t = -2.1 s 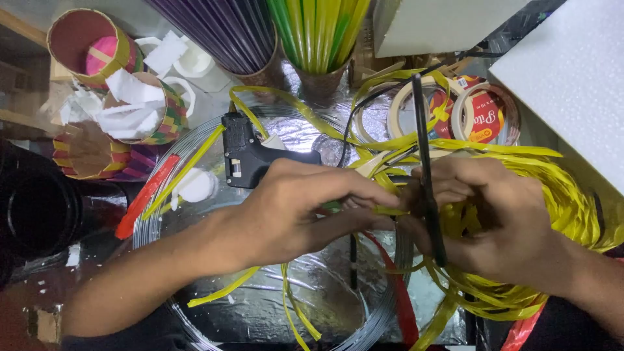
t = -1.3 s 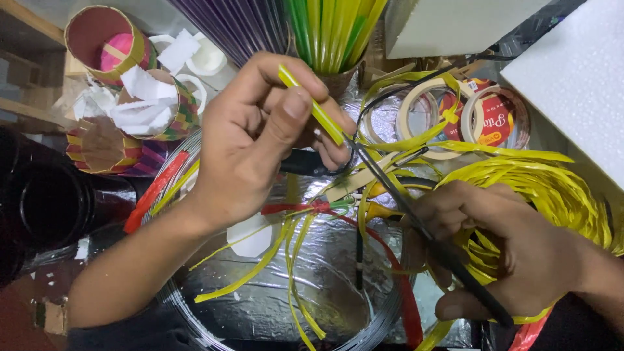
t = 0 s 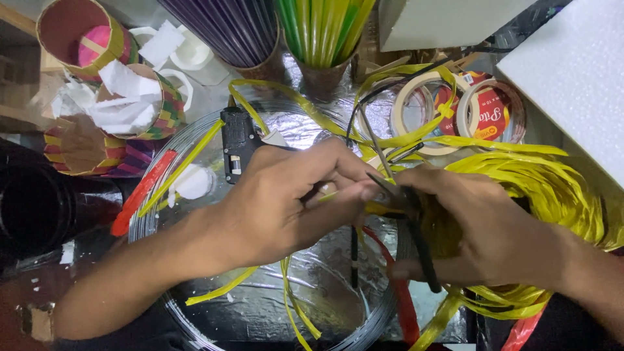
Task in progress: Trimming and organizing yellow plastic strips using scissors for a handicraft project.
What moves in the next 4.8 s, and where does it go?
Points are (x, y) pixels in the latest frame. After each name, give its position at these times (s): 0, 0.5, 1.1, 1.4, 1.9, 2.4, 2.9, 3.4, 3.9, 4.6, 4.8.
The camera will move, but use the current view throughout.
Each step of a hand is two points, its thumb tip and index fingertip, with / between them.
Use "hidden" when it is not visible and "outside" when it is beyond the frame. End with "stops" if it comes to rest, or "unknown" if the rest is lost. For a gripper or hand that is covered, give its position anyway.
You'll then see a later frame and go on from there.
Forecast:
black-handled scissors: (407, 203) (406, 207) (404, 214) (402, 214) (407, 224) (407, 226) (411, 224) (475, 155) (406, 227) (410, 222) (412, 226)
short yellow plastic strip: (378, 195) (386, 185) (387, 183) (390, 187) (394, 199) (395, 200) (393, 205) (391, 189) (319, 112) (315, 111) (319, 114)
left hand: (368, 196)/(369, 183) (370, 199)/(374, 188) (377, 201)/(367, 203) (379, 199)/(377, 201) (380, 211)/(380, 207) (384, 211)/(377, 214) (386, 214)/(385, 213) (377, 196)/(386, 190) (305, 107)/(322, 90) (299, 104)/(316, 85) (308, 106)/(322, 89)
right hand: (399, 275)/(392, 186) (395, 282)/(391, 192) (398, 289)/(392, 195) (406, 300)/(389, 204) (412, 309)/(387, 199) (413, 318)/(388, 206) (421, 320)/(396, 205) (404, 221)/(417, 176) (400, 287)/(376, 220) (415, 303)/(389, 234) (417, 305)/(389, 231)

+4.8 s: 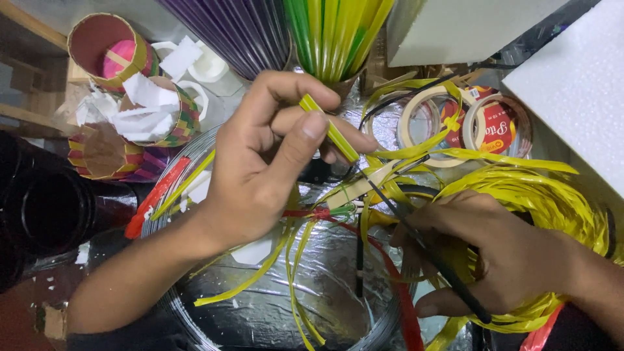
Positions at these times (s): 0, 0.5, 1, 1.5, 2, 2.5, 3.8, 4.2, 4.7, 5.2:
black-handled scissors: (417, 237) (415, 228) (420, 231) (438, 234) (424, 228) (430, 232) (421, 232) (430, 237) (421, 232) (423, 234)
short yellow plastic strip: (330, 129) (356, 156) (362, 162) (367, 161) (363, 171) (369, 178) (375, 188) (369, 181) (376, 190) (380, 195)
left hand: (320, 122)/(333, 106) (354, 156)/(371, 146) (364, 168)/(373, 161) (372, 168)/(380, 159) (366, 175)/(375, 165) (373, 180)/(380, 176) (377, 196)/(393, 185) (374, 185)/(386, 181) (377, 198)/(391, 192) (383, 204)/(398, 197)
right hand: (421, 315)/(395, 241) (419, 309)/(389, 238) (439, 320)/(391, 243) (479, 342)/(413, 259) (478, 340)/(419, 251) (483, 343)/(410, 259) (472, 340)/(409, 259) (468, 343)/(411, 262) (468, 337)/(407, 252) (463, 340)/(409, 261)

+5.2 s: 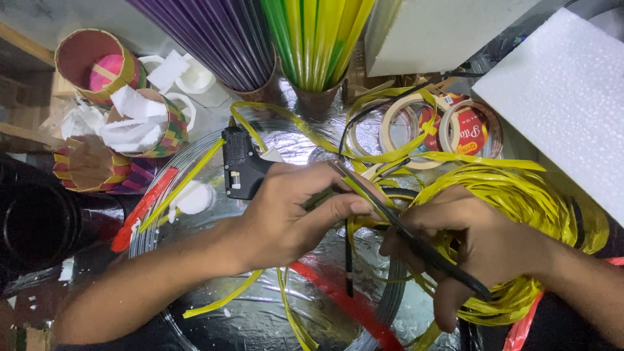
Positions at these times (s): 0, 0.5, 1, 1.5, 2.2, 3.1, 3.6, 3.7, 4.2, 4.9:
black-handled scissors: (404, 230) (402, 232) (399, 232) (449, 181) (450, 169) (458, 149) (469, 185) (481, 194) (481, 201) (426, 234)
short yellow plastic strip: (361, 193) (363, 199) (368, 206) (378, 216) (392, 210) (406, 209) (402, 217) (401, 219) (396, 225) (376, 211)
left hand: (364, 202)/(377, 195) (371, 212)/(378, 209) (376, 219)/(384, 210) (379, 223)/(393, 211) (381, 223)/(395, 201) (377, 222)/(397, 210) (379, 224)/(394, 218) (382, 228)/(390, 222) (387, 234)/(377, 235) (380, 210)/(378, 198)
right hand: (444, 327)/(392, 258) (448, 329)/(388, 254) (445, 331)/(392, 255) (397, 243)/(415, 217) (400, 214)/(413, 196) (417, 205)/(423, 190) (400, 218)/(417, 202) (405, 219)/(423, 208) (403, 219)/(422, 208) (388, 229)/(402, 221)

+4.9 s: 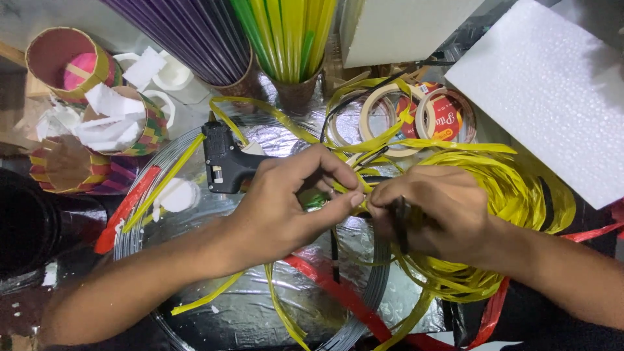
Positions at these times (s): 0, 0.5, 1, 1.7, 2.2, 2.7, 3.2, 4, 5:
black-handled scissors: (403, 216) (418, 183) (425, 169) (423, 169) (428, 166) (417, 174) (367, 198) (413, 177) (434, 151)
short yellow plastic strip: (355, 197) (353, 192) (363, 200) (363, 202) (365, 194) (350, 184) (314, 158) (355, 184) (379, 202)
left hand: (357, 196)/(355, 184) (352, 201)/(361, 182) (355, 210)/(352, 209) (355, 197)/(371, 185) (361, 206)/(368, 192) (349, 195)/(355, 173) (328, 174)/(315, 147) (326, 183)/(334, 185) (344, 206)/(368, 199)
right hand: (367, 214)/(380, 206) (370, 211)/(383, 192) (373, 211)/(388, 195) (372, 209)/(385, 195) (374, 204)/(388, 192) (367, 214)/(382, 190) (343, 235)/(364, 194) (366, 226)/(378, 185) (389, 198)/(400, 184)

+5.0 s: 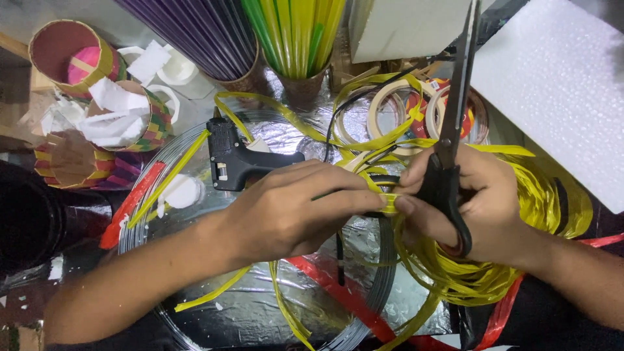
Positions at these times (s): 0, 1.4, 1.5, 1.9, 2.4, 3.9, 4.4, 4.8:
black-handled scissors: (447, 151) (363, 196) (358, 198) (376, 223) (363, 216) (386, 165) (375, 176) (379, 185)
short yellow plastic strip: (388, 203) (356, 181) (352, 184) (345, 177) (352, 184) (364, 168) (357, 173) (356, 176)
left hand: (351, 206)/(377, 200) (349, 203)/(349, 154) (353, 200)/(353, 173) (340, 188)/(331, 174) (343, 192)/(347, 180) (343, 168)/(361, 154) (337, 173)/(346, 157) (345, 186)/(354, 155)
right hand: (398, 198)/(410, 184) (377, 231)/(371, 195) (368, 229)/(364, 196) (411, 238)/(401, 236) (404, 244)/(391, 234) (381, 182)/(372, 147) (372, 183)/(361, 167) (372, 195)/(361, 176)

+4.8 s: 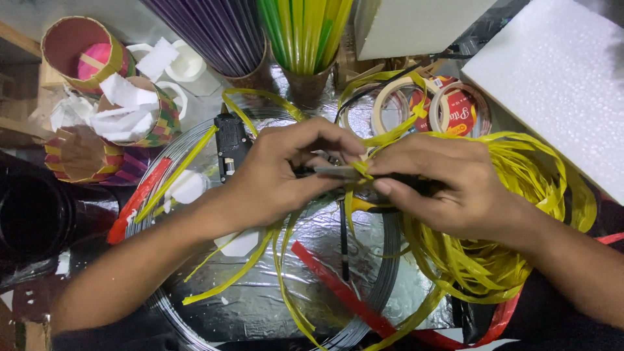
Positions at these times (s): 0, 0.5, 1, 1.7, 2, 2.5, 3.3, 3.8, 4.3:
black-handled scissors: (385, 178) (389, 199) (394, 180) (387, 187) (386, 183) (372, 183) (386, 183) (395, 184) (362, 178)
short yellow plastic strip: (363, 170) (373, 198) (384, 176) (386, 171) (386, 179) (378, 196) (372, 158) (374, 172) hidden
left hand: (351, 180)/(361, 149) (341, 209)/(355, 203) (356, 180)/(359, 160) (351, 176)/(354, 163) (348, 177)/(353, 160) (352, 179)/(363, 166) (349, 175)/(351, 177) (345, 181)/(355, 168) (352, 181)/(343, 192)
right hand: (379, 189)/(368, 170) (390, 210)/(374, 195) (390, 189)/(375, 167) (393, 193)/(379, 165) (386, 196)/(370, 171) (387, 191)/(367, 174) (450, 127)/(452, 95) (386, 199)/(371, 165) (390, 176)/(368, 169)

